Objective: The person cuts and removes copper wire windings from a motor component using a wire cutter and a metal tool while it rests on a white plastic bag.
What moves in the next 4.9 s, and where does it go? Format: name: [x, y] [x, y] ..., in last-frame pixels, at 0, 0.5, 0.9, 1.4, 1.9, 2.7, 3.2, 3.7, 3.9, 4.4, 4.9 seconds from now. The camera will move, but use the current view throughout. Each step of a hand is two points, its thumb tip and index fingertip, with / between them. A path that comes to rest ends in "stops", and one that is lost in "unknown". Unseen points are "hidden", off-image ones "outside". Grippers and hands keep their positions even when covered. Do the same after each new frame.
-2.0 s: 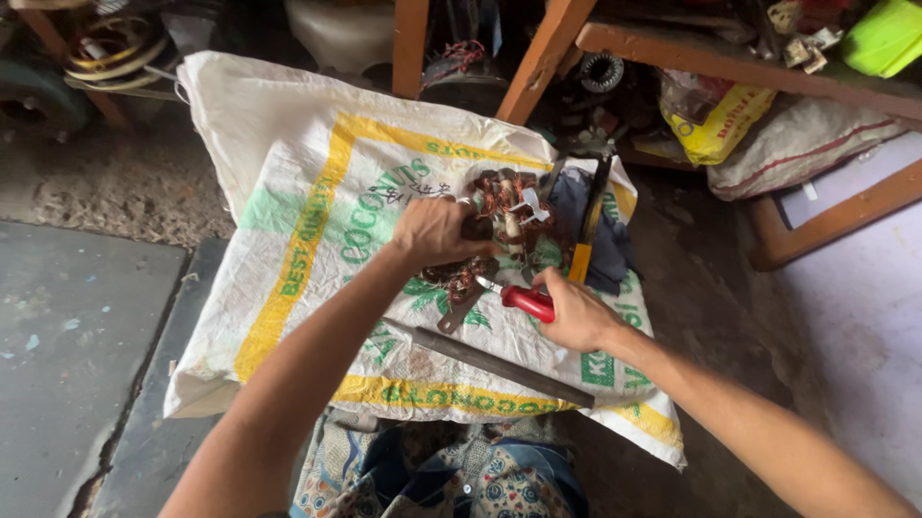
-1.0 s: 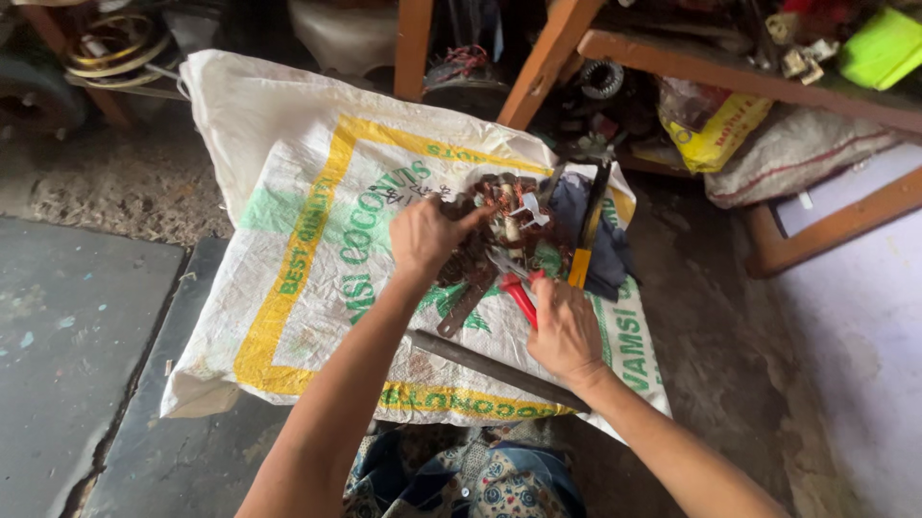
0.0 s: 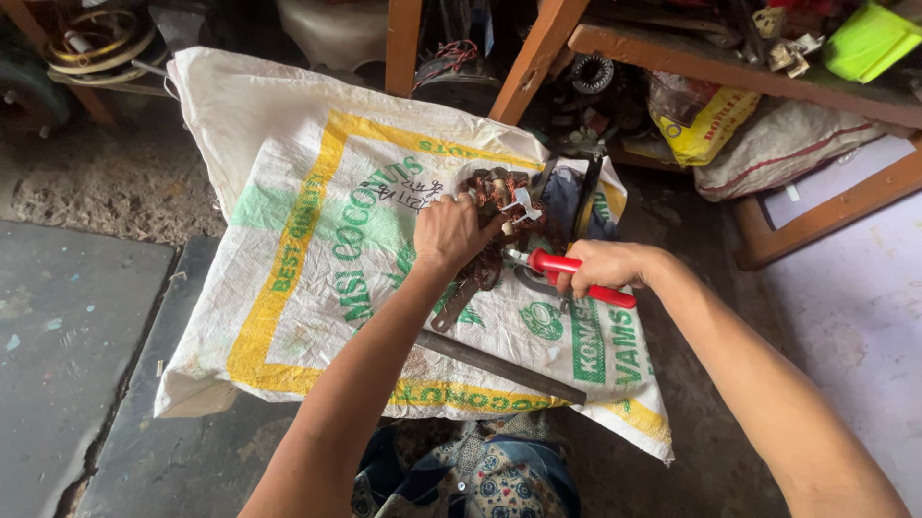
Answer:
red-handled wire cutters: [559, 268] [555, 273] [553, 280] [529, 287] [538, 278] [547, 280] [540, 281] [548, 282] [541, 283] [529, 291] [535, 283]
left hand: [507, 219]/[458, 221] [507, 220]/[457, 220] [509, 235]/[460, 237] [489, 219]/[461, 220] [480, 216]/[462, 214] [479, 209]/[444, 222] [479, 207]/[447, 217] [500, 226]/[455, 229] [500, 227]/[456, 226] [493, 218]/[460, 218] [484, 224]/[446, 228]
right hand: [581, 298]/[563, 295] [554, 289]/[552, 292] [546, 285]/[546, 297] [538, 318]/[540, 306] [559, 297]/[549, 280] [572, 321]/[567, 295] [558, 313]/[557, 297] [543, 297]/[542, 297] [533, 290]/[533, 299] [556, 324]/[545, 289] [555, 300]/[549, 259]

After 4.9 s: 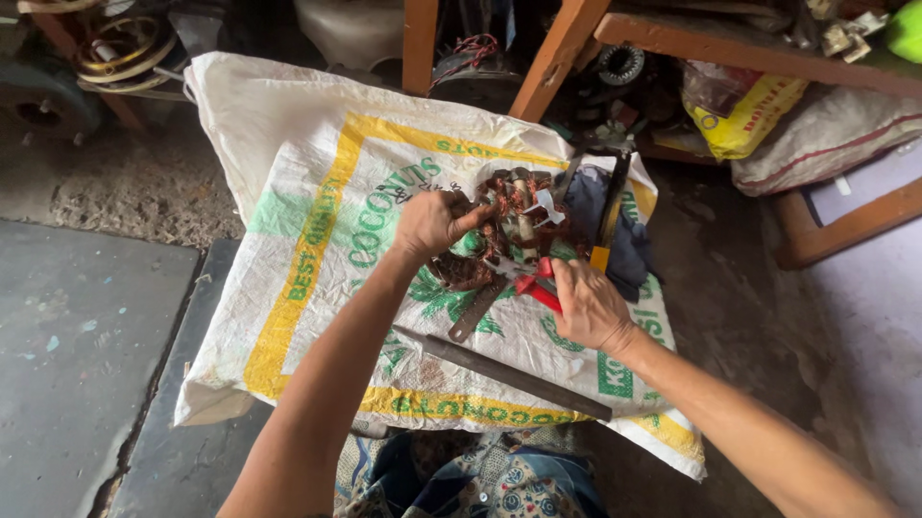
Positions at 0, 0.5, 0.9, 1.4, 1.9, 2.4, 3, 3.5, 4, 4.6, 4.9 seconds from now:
red-handled wire cutters: [542, 282] [542, 301] [571, 292] [561, 288] [558, 290] [532, 287] [527, 322] [540, 320] [544, 296] [537, 286] [538, 286]
motor stator with copper windings: [461, 243] [483, 252] [477, 244] [471, 246] [471, 248] [468, 248] [454, 238] [461, 243] stops
left hand: [487, 221]/[449, 225] [519, 227]/[467, 213] [505, 209]/[463, 218] [505, 218]/[465, 173] [505, 217]/[463, 223] [497, 221]/[459, 221] [476, 193]/[442, 216] [490, 209]/[443, 224] [496, 208]/[456, 223] stops
right hand: [563, 299]/[556, 257] [576, 336]/[560, 321] [585, 325]/[562, 311] [577, 321]/[556, 307] [561, 314]/[548, 310] [533, 318]/[536, 306] [542, 337]/[532, 324] [555, 356]/[544, 347] [573, 330]/[565, 322] [566, 322]/[559, 311] [565, 319]/[561, 311]

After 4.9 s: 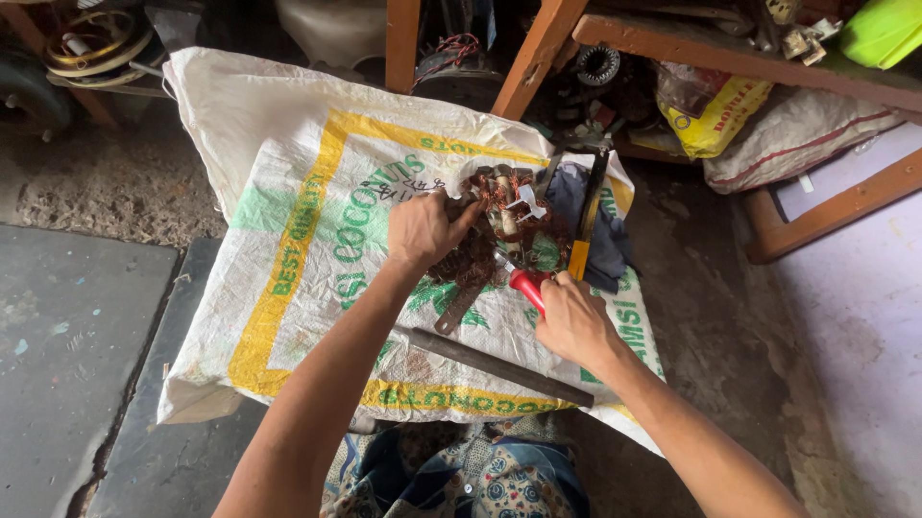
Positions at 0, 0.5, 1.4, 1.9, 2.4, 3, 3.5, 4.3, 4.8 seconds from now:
red-handled wire cutters: [529, 285] [531, 287] [541, 286] [531, 294] [543, 296] [532, 297] [529, 281] [538, 273] [528, 266]
motor stator with copper windings: [457, 245] [456, 243] [457, 246] [470, 243] [474, 252] [475, 255] [470, 250] stops
left hand: [481, 206]/[445, 220] [480, 210]/[448, 221] [492, 212]/[450, 223] [497, 207]/[451, 221] [508, 222]/[457, 235] [512, 241]/[469, 215] [498, 213]/[457, 224] stops
right hand: [555, 317]/[551, 309] [556, 315]/[551, 302] [571, 314]/[561, 303] [550, 329]/[550, 307] [555, 329]/[547, 316] [552, 335]/[560, 321] [542, 313]/[542, 295] [522, 285]/[540, 268] [518, 273]/[527, 259]

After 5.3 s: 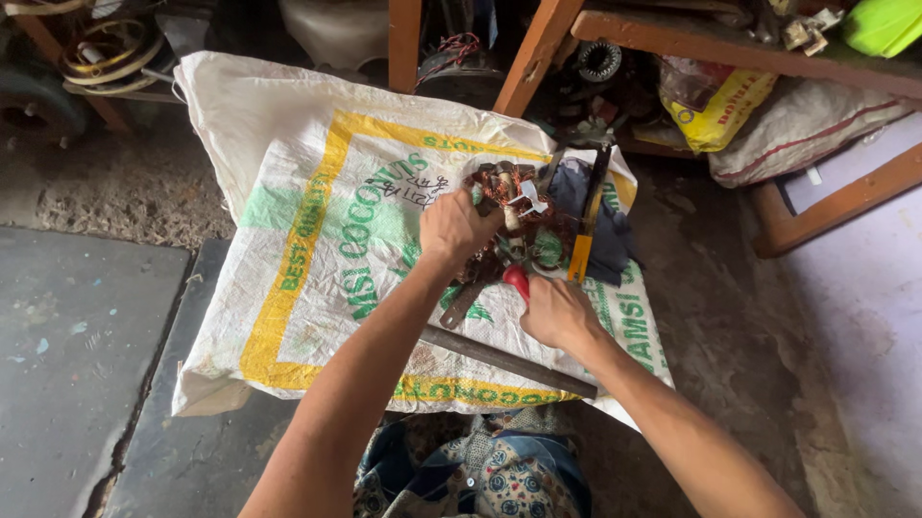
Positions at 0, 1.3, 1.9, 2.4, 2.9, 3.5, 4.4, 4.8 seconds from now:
red-handled wire cutters: [519, 282] [522, 271] [529, 258] [525, 280] [517, 307] [533, 281] [547, 270] [536, 288]
left hand: [502, 212]/[466, 220] [505, 212]/[472, 223] [506, 222]/[469, 218] [521, 232]/[466, 223] [506, 205]/[459, 201] [504, 216]/[467, 230] [504, 219]/[476, 225] [518, 235]/[465, 204]
right hand: [539, 310]/[539, 300] [547, 304]/[551, 306] [560, 276]/[558, 276] [545, 303]/[541, 300] [535, 333]/[534, 330] [562, 315]/[559, 313] [546, 294]/[559, 285] [551, 310]/[541, 303]

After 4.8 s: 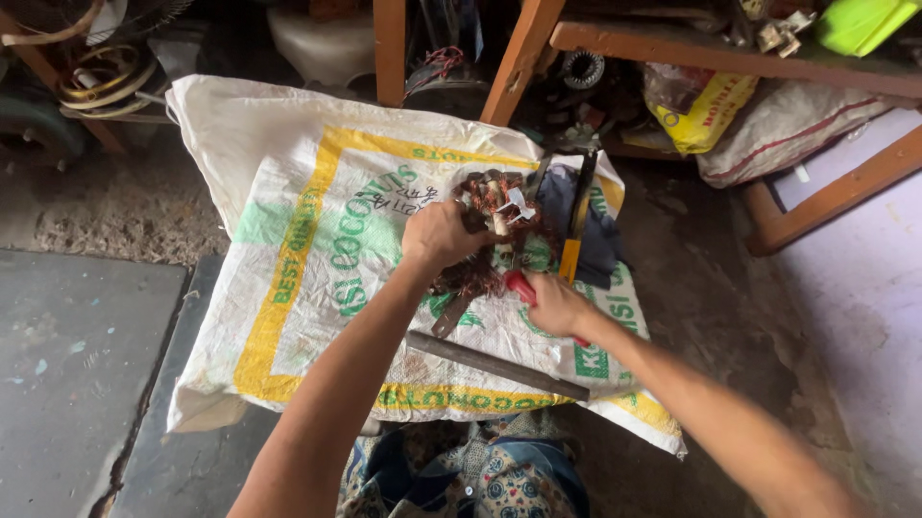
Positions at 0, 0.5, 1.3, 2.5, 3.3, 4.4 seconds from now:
red-handled wire cutters: [524, 289] [519, 295] [509, 281] [529, 283] [545, 314] [512, 293]
motor stator with copper windings: [462, 252] [464, 254] [436, 251] [442, 252] [458, 271] [446, 261]
left hand: [503, 237]/[450, 209] [501, 239]/[455, 235] [448, 227]/[451, 217] [474, 241]/[460, 231] [498, 243]/[462, 246] [464, 247]/[458, 230]
right hand: [541, 310]/[530, 303] [545, 318]/[533, 298] [527, 296]/[523, 281] [519, 302]/[513, 301] [537, 337]/[549, 316] [522, 311]/[522, 289]

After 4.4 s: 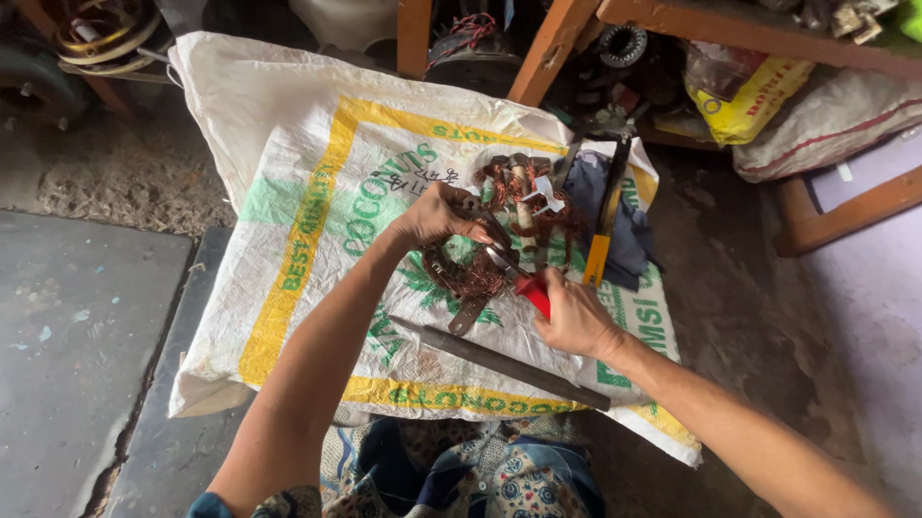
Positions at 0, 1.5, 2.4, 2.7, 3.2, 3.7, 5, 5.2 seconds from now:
red-handled wire cutters: [533, 289] [537, 310] [551, 303] [530, 293] [545, 325] [552, 321] [522, 322] [530, 313]
motor stator with copper windings: [465, 252] [448, 244] [460, 235] [459, 240] [450, 236] [452, 214] [477, 220] [462, 231]
left hand: [485, 238]/[480, 220] [477, 214]/[435, 230] [451, 184]/[413, 158] [496, 200]/[455, 191] [449, 216]/[439, 168] [458, 195]/[478, 133] [491, 230]/[495, 177] [491, 209]/[482, 205]
right hand: [543, 309]/[544, 285] [535, 343]/[522, 325] [546, 327]/[540, 320] [525, 314]/[525, 305] [547, 357]/[541, 342] [550, 350]/[546, 339] [556, 351]/[548, 339] [535, 341]/[528, 337]

